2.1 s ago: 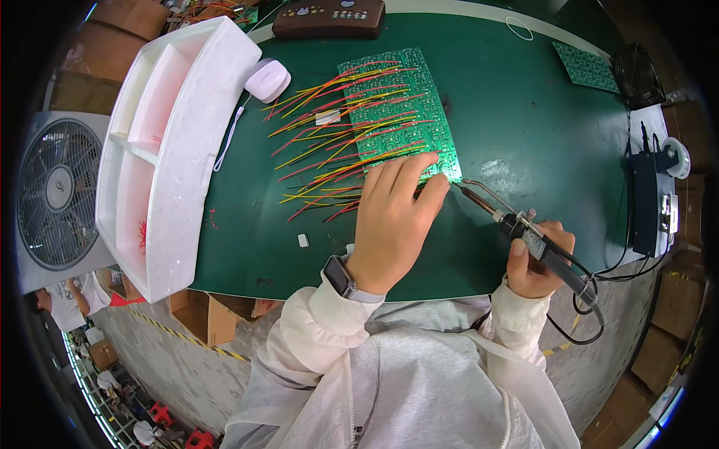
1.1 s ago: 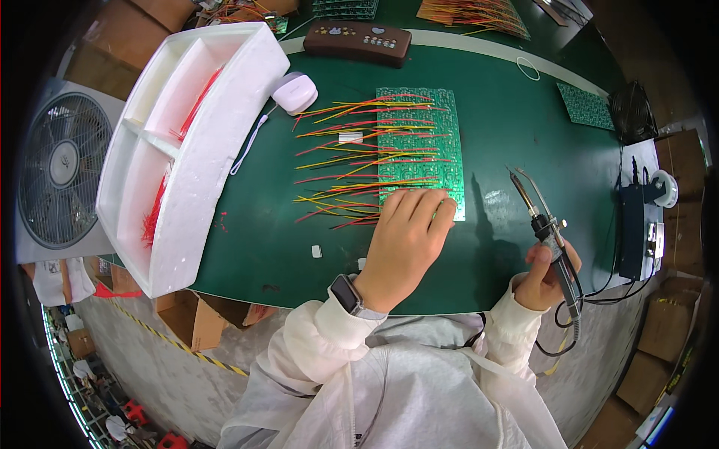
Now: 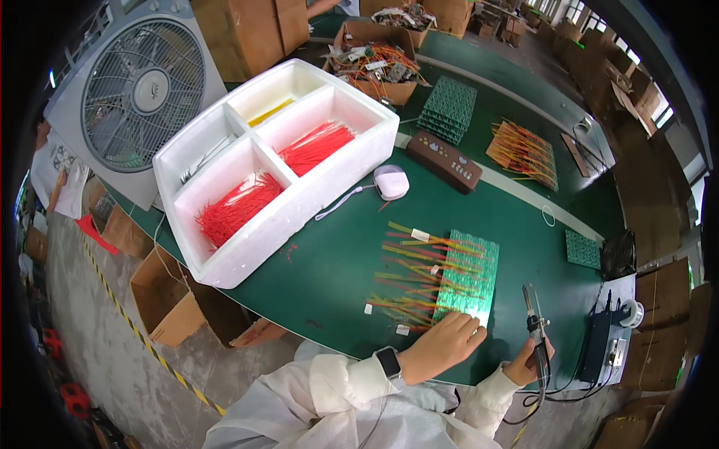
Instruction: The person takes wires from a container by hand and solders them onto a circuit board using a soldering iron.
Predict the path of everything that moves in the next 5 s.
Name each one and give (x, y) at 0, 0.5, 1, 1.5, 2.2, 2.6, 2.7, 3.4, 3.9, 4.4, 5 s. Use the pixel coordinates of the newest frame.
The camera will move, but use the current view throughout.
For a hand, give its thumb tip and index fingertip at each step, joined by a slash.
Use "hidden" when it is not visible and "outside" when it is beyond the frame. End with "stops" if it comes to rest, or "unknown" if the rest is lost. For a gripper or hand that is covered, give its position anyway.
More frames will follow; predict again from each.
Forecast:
soldering iron with solder feeder: (537, 333) (526, 329) (547, 311) (521, 256) (545, 282) (537, 294) (533, 295) (527, 294) stops
left hand: (465, 342)/(476, 328) (299, 68)/(297, 69) (290, 104)/(288, 105) (285, 94)/(284, 96) (481, 253)/(479, 249) (475, 262)/(475, 257) stops
right hand: (532, 341)/(541, 336) (523, 336)/(533, 331) (545, 316)/(553, 313) (517, 259)/(523, 254) (539, 282)/(547, 280) (538, 295)/(541, 293) (535, 295)/(537, 294) (532, 296)/(533, 293) stops

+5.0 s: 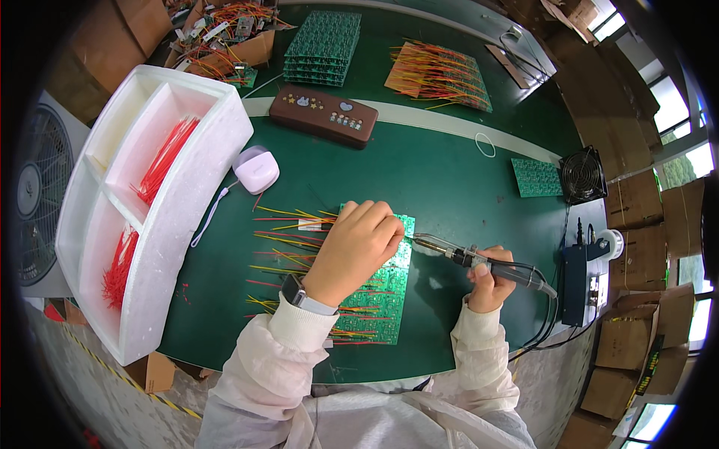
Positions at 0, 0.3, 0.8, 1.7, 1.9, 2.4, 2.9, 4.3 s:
soldering iron with solder feeder: (473, 259) (473, 259) (472, 264) (498, 254) (501, 256) (496, 248) (487, 252) (473, 286)
left hand: (394, 238)/(394, 235) (394, 238)/(394, 236) (395, 239)/(395, 237) (371, 227)/(373, 204) (151, 93)/(151, 84) (141, 127)/(142, 124) (115, 91)/(115, 87) (385, 264)/(386, 259)
right hand: (479, 263)/(481, 256) (479, 261)/(482, 254) (474, 267)/(480, 258) (506, 259)/(504, 250) (507, 261)/(506, 252) (501, 252)/(502, 245) (492, 253)/(493, 245) (477, 291)/(478, 280)

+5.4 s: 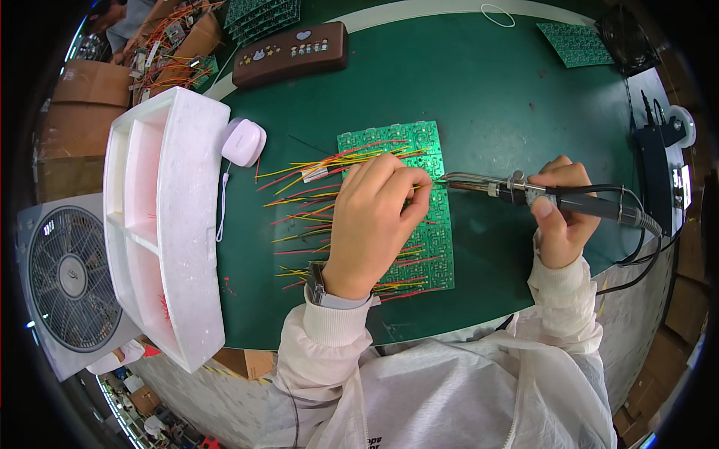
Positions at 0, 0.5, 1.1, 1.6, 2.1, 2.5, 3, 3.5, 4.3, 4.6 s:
soldering iron with solder feeder: (530, 195) (528, 199) (528, 195) (530, 196) (566, 168) (575, 182) (547, 193) (548, 190) (547, 210) (547, 208)
thin black wire: (435, 183) (435, 183) (432, 184) (433, 181) (326, 229) (351, 234) (351, 234) (351, 234) hidden hidden
thin black wire: hidden hidden hidden hidden hidden hidden hidden hidden (409, 200) (431, 204)
left hand: (416, 192)/(418, 185) (417, 190)/(420, 185) (414, 191)/(418, 186) (416, 190)/(419, 188) (417, 190)/(416, 182) (125, 200)/(118, 184) (120, 174)/(120, 165) (127, 167)/(128, 165) (392, 203)/(391, 193) (416, 216)/(423, 206)
right hand: (536, 203)/(537, 183) (532, 208)/(534, 188) (533, 206)/(531, 182) (535, 205)/(535, 181) (577, 178)/(572, 163) (599, 204)/(587, 173) (556, 207)/(557, 180) (548, 202)/(558, 180) (544, 219)/(556, 200) (550, 216)/(561, 197)

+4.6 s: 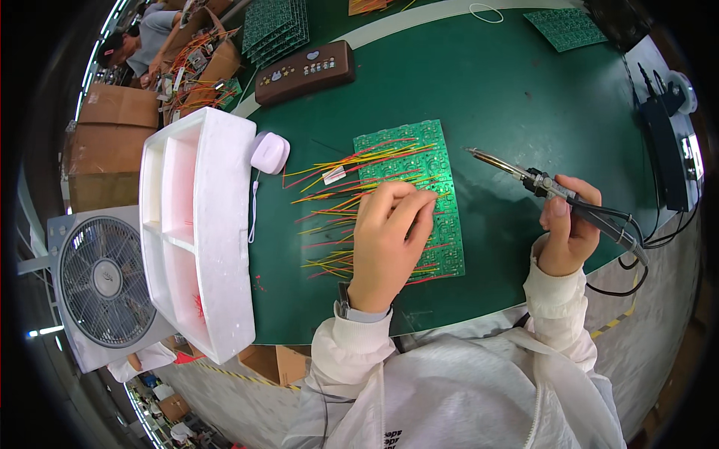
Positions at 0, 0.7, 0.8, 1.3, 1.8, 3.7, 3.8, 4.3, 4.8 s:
soldering iron with solder feeder: (549, 190) (546, 219) (545, 218) (553, 200) (542, 171) (525, 170) (524, 171) (539, 172) (548, 141)
thin black wire: (439, 195) (446, 206) (446, 207) (427, 196) (436, 140) (441, 141) (440, 140) (438, 139) hidden
left hand: (427, 208)/(431, 197) (432, 214)/(430, 206) (431, 214)/(429, 206) (413, 203)/(410, 196) (424, 146)/(422, 139) (425, 145)/(422, 138) (424, 145)/(422, 138) (426, 144)/(423, 139) (418, 147)/(417, 140)
right hand: (553, 196)/(562, 177) (551, 223)/(553, 204) (549, 224)/(552, 205) (559, 209)/(563, 189) (535, 178)/(554, 163) (519, 180)/(529, 166) (518, 183)/(530, 167) (535, 182)/(552, 165) (545, 149)/(555, 132)

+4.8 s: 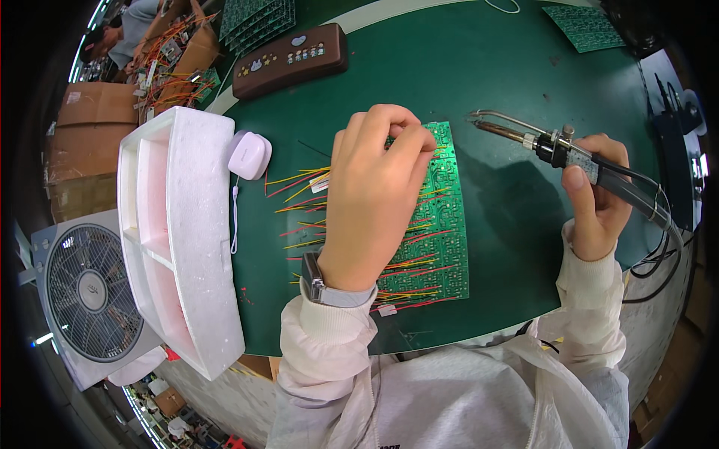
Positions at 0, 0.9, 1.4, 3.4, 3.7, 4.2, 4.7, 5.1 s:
soldering iron with solder feeder: (572, 158) (556, 163) (547, 165) (552, 229) (552, 229) (548, 233) (548, 236) (550, 240)

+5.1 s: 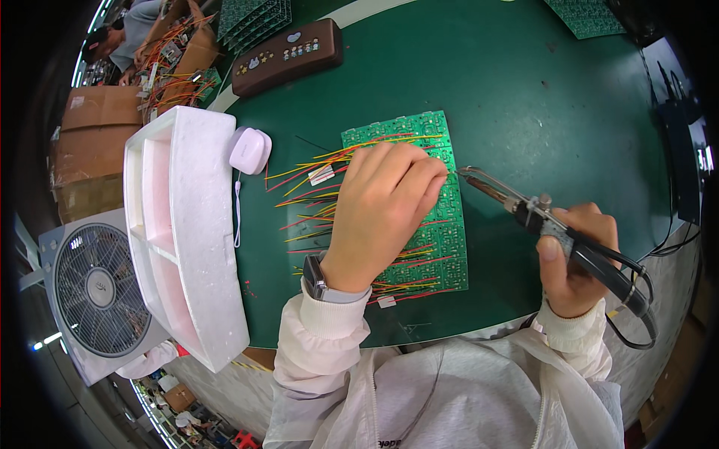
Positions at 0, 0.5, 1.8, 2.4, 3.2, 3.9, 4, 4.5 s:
soldering iron with solder feeder: (550, 230) (570, 225) (588, 200) (553, 163) (549, 165) (548, 164) (548, 164) (566, 174)
thin black wire: (451, 171) hidden (435, 211) (438, 163) (439, 162) (440, 160) (439, 161) (435, 167)
right hand: (540, 242)/(564, 216) (566, 240)/(582, 215) (578, 202)/(591, 181) (557, 168)/(558, 147) (553, 170)/(554, 149) (552, 171)/(554, 151) (552, 171)/(554, 151) (572, 183)/(573, 159)

